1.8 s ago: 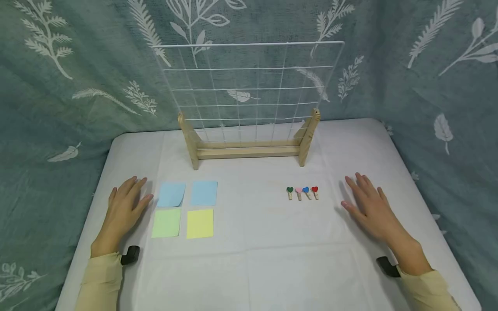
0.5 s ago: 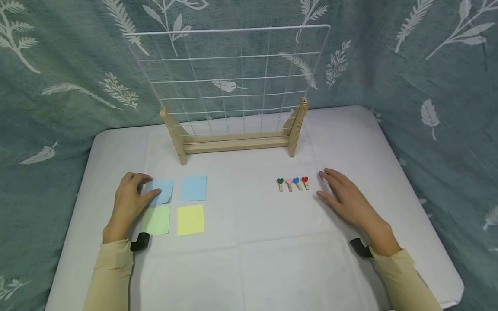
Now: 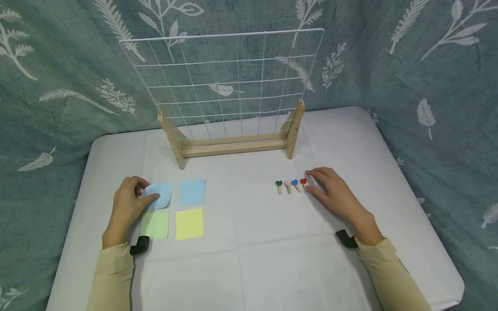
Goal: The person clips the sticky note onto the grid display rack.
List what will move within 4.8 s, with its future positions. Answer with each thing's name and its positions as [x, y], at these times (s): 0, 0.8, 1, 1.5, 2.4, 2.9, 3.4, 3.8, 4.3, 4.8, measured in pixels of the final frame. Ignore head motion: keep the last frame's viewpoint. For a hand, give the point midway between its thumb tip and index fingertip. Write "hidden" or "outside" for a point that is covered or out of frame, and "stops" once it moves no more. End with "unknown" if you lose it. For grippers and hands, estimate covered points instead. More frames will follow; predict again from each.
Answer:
blue sticky note: [159, 195] [158, 197] [158, 197] [158, 197] [158, 184] [169, 178] [182, 166] [185, 161] [190, 152] [195, 148]
red heart clothespin: [303, 183] [303, 185] [303, 185] [305, 185] [302, 181] [296, 172] [282, 171] [270, 169] [246, 167] [234, 158]
left hand: [162, 190] [160, 190] [160, 189] [157, 187] [156, 173] [167, 165] [178, 158] [182, 153] [188, 146] [191, 142]
right hand: [311, 179] [306, 181] [306, 183] [307, 183] [304, 178] [298, 171] [286, 169] [274, 168] [253, 165] [241, 153]

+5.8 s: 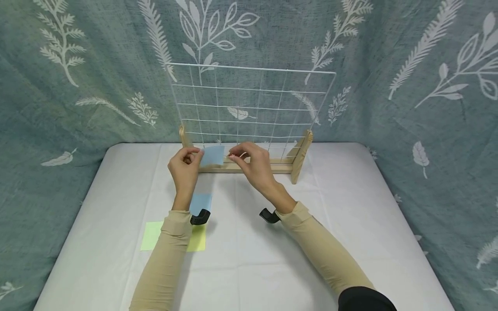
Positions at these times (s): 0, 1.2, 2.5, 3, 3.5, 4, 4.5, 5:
red heart clothespin: [230, 155] [219, 145] stops
left hand: [209, 150] [207, 148] [208, 148] [205, 147] [206, 147] [210, 150] [212, 158] [210, 171]
right hand: [236, 155] [226, 146] [224, 144] [229, 145] [241, 158] [257, 172] [276, 181] [290, 188]

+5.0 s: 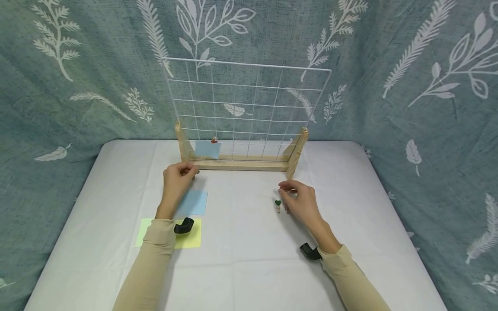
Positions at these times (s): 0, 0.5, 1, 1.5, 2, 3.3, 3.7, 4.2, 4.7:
blue sticky note: [193, 203] [193, 203] [193, 203] [193, 203] [196, 201] [197, 199] [202, 190] [214, 181] [221, 177]
blue heart clothespin: [293, 205] [293, 205] [293, 205] [293, 203] [294, 204] [294, 205] [295, 196] [280, 185] [270, 178]
left hand: [206, 168] [197, 179] [196, 187] [195, 194] [194, 192] [196, 188] [200, 180] [211, 171] [221, 166]
right hand: [285, 186] [294, 193] [301, 197] [297, 201] [298, 202] [298, 202] [298, 195] [285, 184] [276, 176]

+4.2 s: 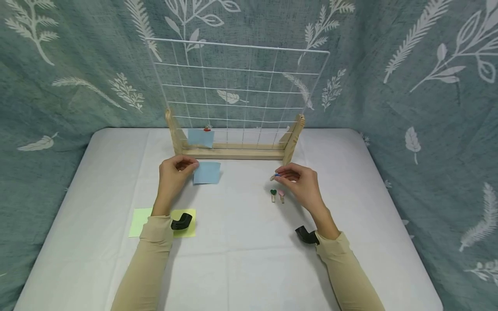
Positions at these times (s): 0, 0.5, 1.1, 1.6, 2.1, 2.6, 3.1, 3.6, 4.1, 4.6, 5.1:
blue sticky note: [207, 173] [214, 168] [224, 159] [230, 152] [234, 145] [235, 143] stops
blue heart clothespin: [275, 176] [265, 169] [257, 157] [251, 149] [249, 143] [245, 138] [242, 135] [241, 133] [239, 132] stops
left hand: [205, 162] [215, 156] [225, 148] [230, 143] [232, 138] stops
right hand: [281, 174] [272, 167] [264, 156] [258, 147] [256, 142] [251, 136] [248, 135] [247, 133] stops

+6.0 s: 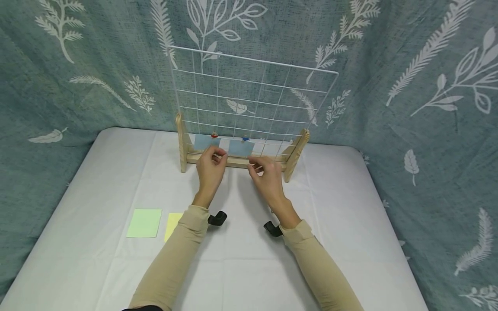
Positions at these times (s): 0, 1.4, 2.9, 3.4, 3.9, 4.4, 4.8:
yellow sticky note: [173, 225] [173, 225] [173, 225] [184, 232] [186, 228] [194, 215] [202, 206]
left hand: [232, 155] [211, 185] [186, 222] [186, 221] [185, 221] [188, 206] [194, 200]
right hand: [255, 161] [279, 192] [288, 206] stops

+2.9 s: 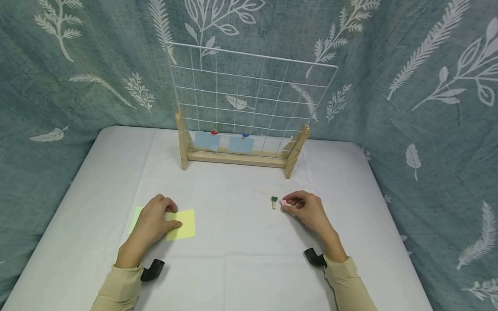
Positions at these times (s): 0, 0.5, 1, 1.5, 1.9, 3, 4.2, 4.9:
yellow sticky note: [181, 225] [182, 225] [184, 222] [192, 209] [200, 200] [228, 182] [254, 171] [263, 165]
pink heart clothespin: [283, 204] [284, 206] [285, 204] [286, 203] [286, 204] [288, 194] [286, 171] [288, 164]
left hand: [186, 217] [186, 216] [185, 216] [188, 201] [194, 195] [223, 181] [248, 169] [257, 163]
right hand: [288, 202] [290, 203] [291, 200] [291, 197] [290, 199] [293, 190] [293, 168] [293, 163]

